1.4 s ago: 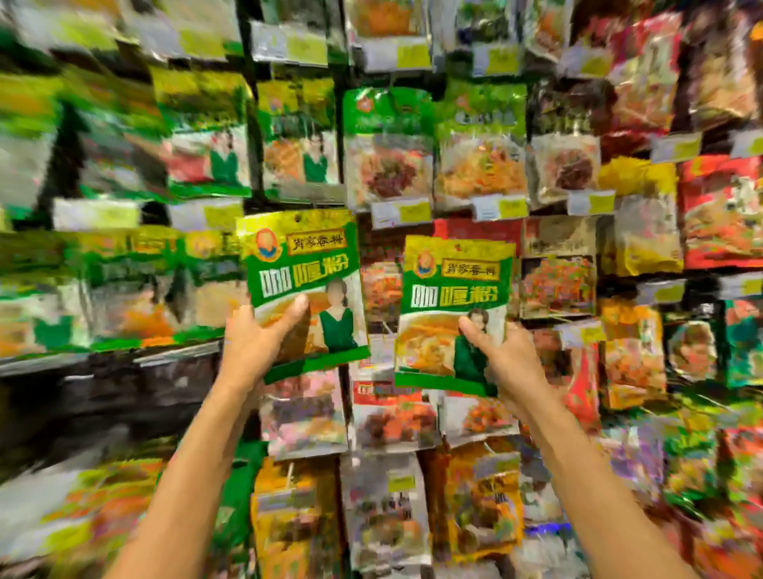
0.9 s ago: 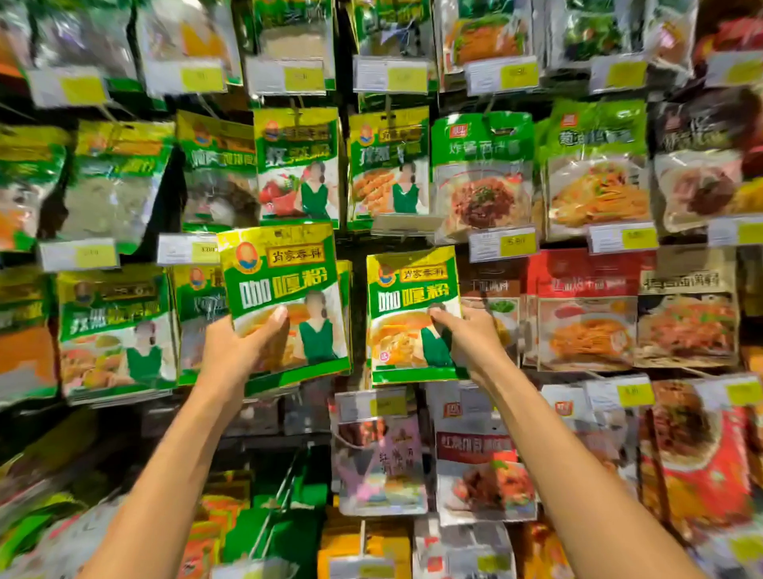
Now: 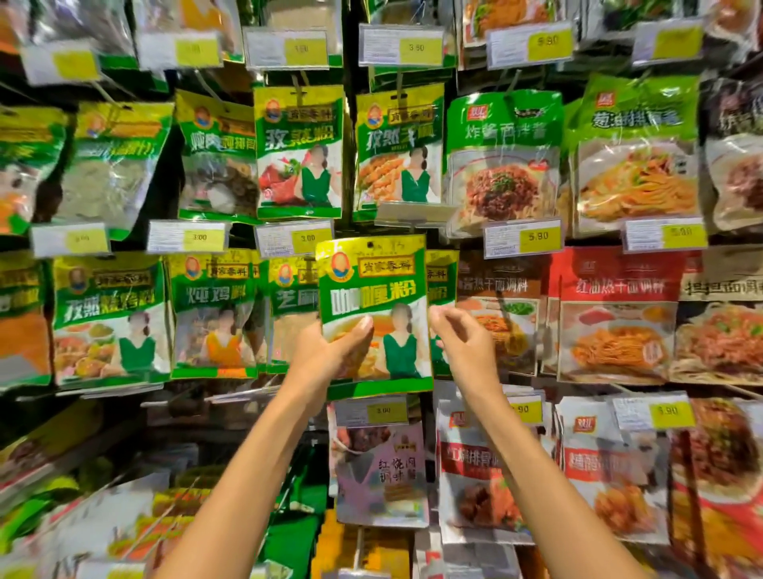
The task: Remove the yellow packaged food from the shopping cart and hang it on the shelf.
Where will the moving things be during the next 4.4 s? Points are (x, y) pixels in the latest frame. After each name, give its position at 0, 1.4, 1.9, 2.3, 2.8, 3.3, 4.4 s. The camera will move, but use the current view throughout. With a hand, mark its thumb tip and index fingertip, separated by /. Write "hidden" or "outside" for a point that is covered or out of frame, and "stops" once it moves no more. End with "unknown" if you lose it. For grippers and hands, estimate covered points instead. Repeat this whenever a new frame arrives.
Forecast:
yellow-green curry powder packet: (374, 314) (402, 308) (402, 310) (402, 310) hidden hidden hidden
left hand: (371, 320)/(368, 315) (312, 241)/(301, 219) (319, 251)/(311, 225) (541, 433)/(543, 427) outside outside outside
right hand: (430, 310)/(426, 312) (434, 302)/(445, 319) (456, 316)/(458, 319) (711, 521)/(684, 531) unknown

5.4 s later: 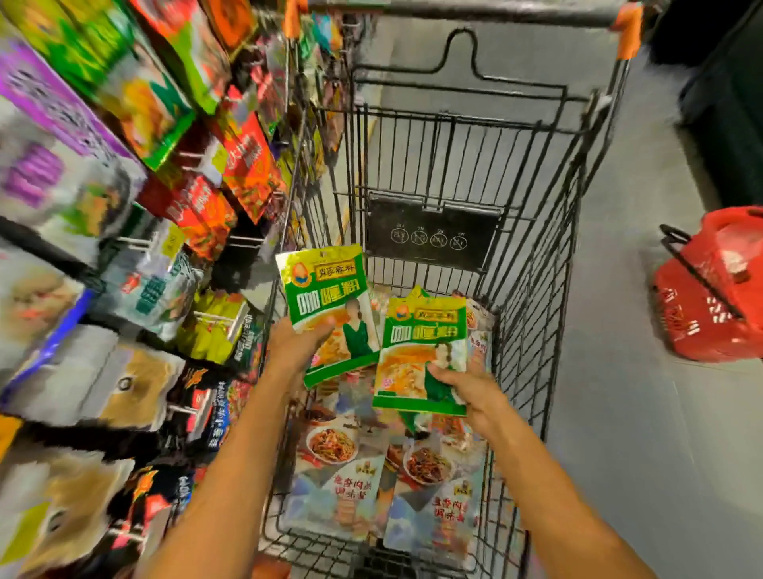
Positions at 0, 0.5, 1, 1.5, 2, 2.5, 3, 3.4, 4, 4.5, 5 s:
yellow-green curry powder packet: (422, 355) outside hidden hidden hidden hidden hidden hidden hidden hidden hidden
right hand: (424, 368)/(430, 360) (101, 240)/(93, 221) unknown

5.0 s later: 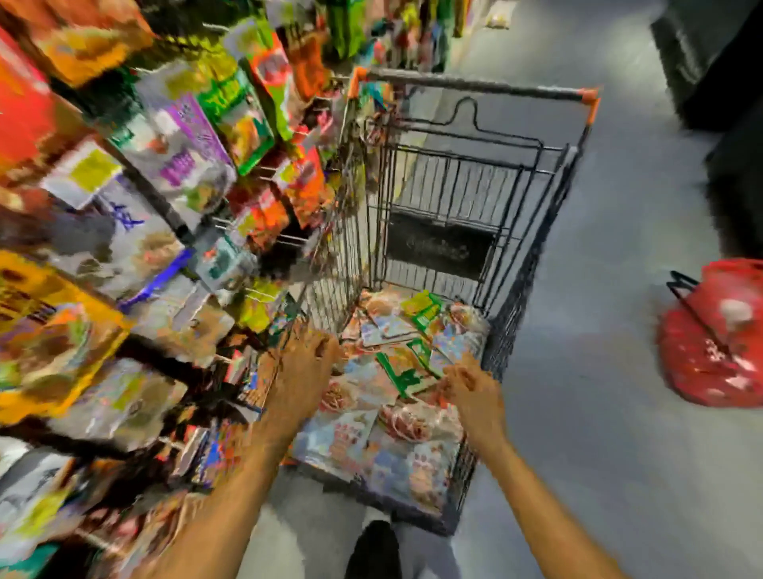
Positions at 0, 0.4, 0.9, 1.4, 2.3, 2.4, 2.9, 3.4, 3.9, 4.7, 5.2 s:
yellow-green curry powder packet: (405, 365) (405, 365) (405, 365) (407, 368) (414, 321) (393, 293) outside hidden hidden hidden hidden
yellow-green curry powder packet: (423, 313) (423, 313) (423, 310) (407, 300) (305, 273) (263, 264) hidden hidden hidden hidden hidden
left hand: (332, 339)/(339, 353) (378, 314)/(378, 321) (416, 319)/(412, 322) (403, 305)/(401, 309) (295, 273)/(294, 275) (251, 262)/(253, 262) unknown
right hand: (448, 373)/(443, 391) (441, 380)/(427, 384) (417, 381)/(424, 388) (415, 380)/(417, 379) (415, 334)/(426, 334) (398, 303)/(399, 303) outside unknown

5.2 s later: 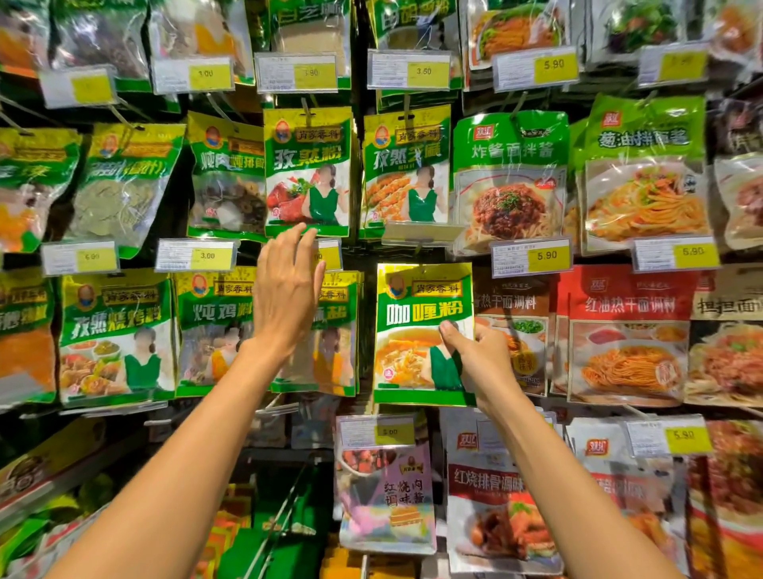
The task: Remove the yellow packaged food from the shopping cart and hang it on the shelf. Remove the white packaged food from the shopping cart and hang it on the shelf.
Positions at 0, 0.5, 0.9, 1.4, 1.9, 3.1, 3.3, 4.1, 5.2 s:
left hand: (319, 262)/(305, 232) (319, 266)/(305, 239) (321, 266)/(306, 236) (412, 377)/(411, 359) outside unknown
right hand: (441, 322)/(442, 333) (440, 322)/(441, 340) (437, 323)/(444, 345) (577, 442)/(563, 445) unknown

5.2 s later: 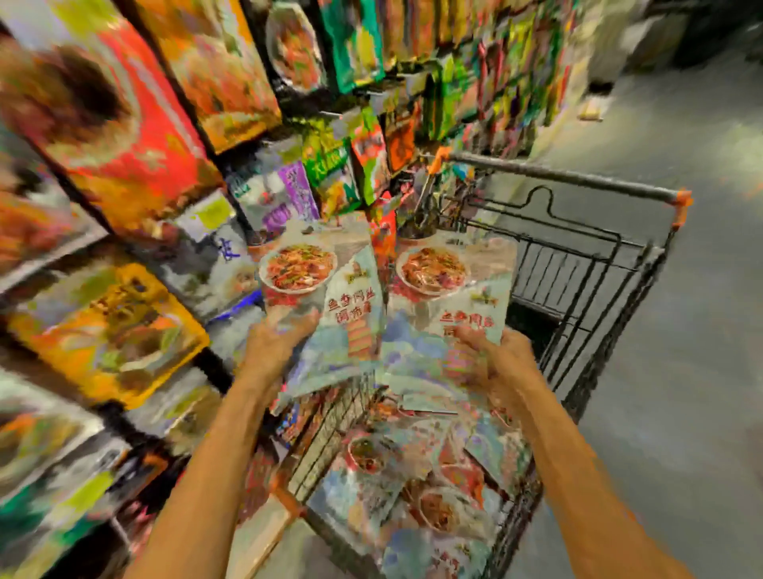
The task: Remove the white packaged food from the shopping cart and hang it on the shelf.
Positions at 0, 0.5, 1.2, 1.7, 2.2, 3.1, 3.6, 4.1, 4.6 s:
white seasoning sauce pouch: (445, 320) outside hidden hidden hidden hidden hidden hidden hidden
left hand: (312, 313)/(310, 328) outside unknown
right hand: (453, 329)/(458, 333) outside unknown

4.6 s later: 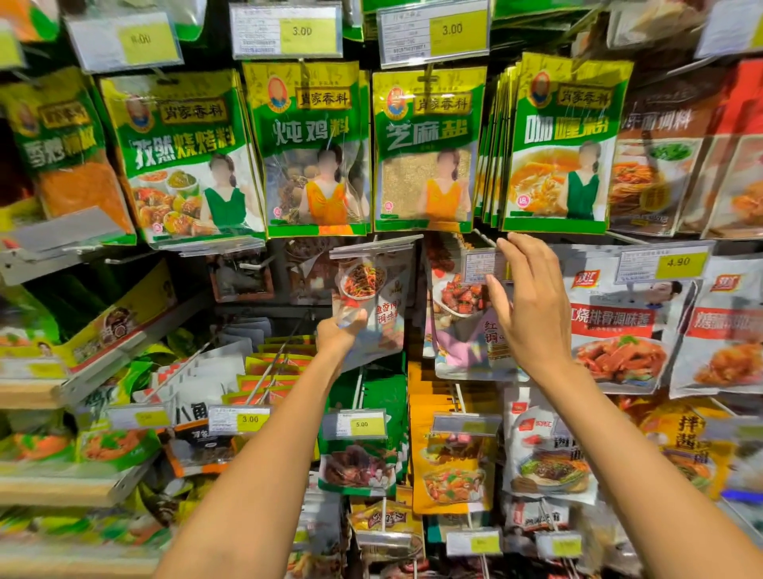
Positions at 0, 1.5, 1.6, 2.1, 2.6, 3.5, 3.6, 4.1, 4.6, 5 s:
white seasoning sauce pouch: (371, 304) hidden hidden hidden hidden hidden hidden hidden hidden (445, 332)
white seasoning sauce pouch: hidden outside outside outside outside outside outside outside outside (583, 430)
left hand: (365, 312)/(358, 327) outside outside outside outside outside outside outside outside (556, 444)/(566, 463)
right hand: (494, 276)/(507, 243) outside outside outside outside outside outside outside outside outside

